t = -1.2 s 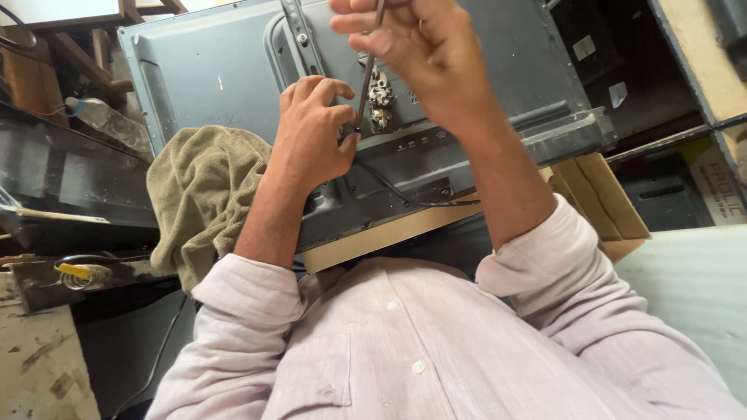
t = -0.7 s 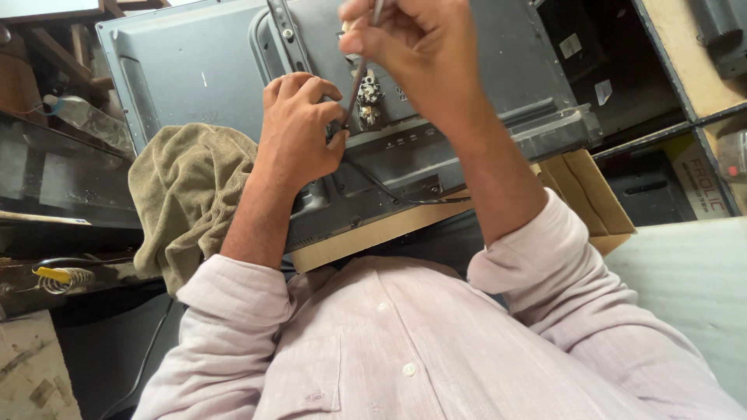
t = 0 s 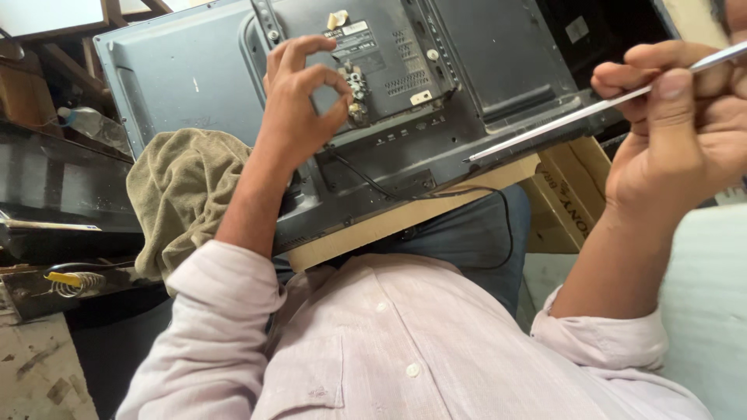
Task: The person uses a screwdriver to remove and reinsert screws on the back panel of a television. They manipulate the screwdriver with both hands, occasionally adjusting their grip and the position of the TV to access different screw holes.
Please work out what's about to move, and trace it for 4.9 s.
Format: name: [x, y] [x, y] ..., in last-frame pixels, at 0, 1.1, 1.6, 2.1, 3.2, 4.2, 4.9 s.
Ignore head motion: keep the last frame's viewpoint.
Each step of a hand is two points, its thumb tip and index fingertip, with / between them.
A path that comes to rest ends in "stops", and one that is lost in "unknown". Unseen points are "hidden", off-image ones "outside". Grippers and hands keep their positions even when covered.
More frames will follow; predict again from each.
long screwdriver with red-orange handle: [654, 87] [469, 48] [475, 33] [514, 13] outside [571, 15] outside
left hand: [339, 100]/[341, 96] [445, 91]/[440, 80] [453, 80]/[454, 57] [452, 77]/[458, 66] [421, 127]/[417, 113] [425, 108]/[418, 112] [312, 31]/outside
right hand: [671, 69]/[689, 37] [485, 7]/[471, 22] outside/[472, 0] outside [494, 13]/outside [529, 35]/[536, 1] outside

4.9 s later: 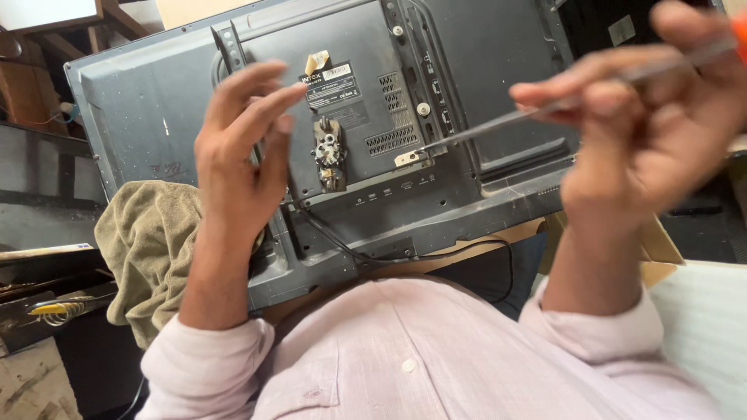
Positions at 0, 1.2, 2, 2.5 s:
long screwdriver with red-orange handle: [624, 77] [423, 48] [397, 35] [406, 47]
left hand: [292, 125]/[309, 94] [394, 153]/[397, 142] [406, 156]/[396, 135] [420, 151]/[413, 122]
right hand: [605, 77]/[661, 27] [388, 87]/[424, 34] [399, 111]/[381, 75] [422, 152]/[412, 77]

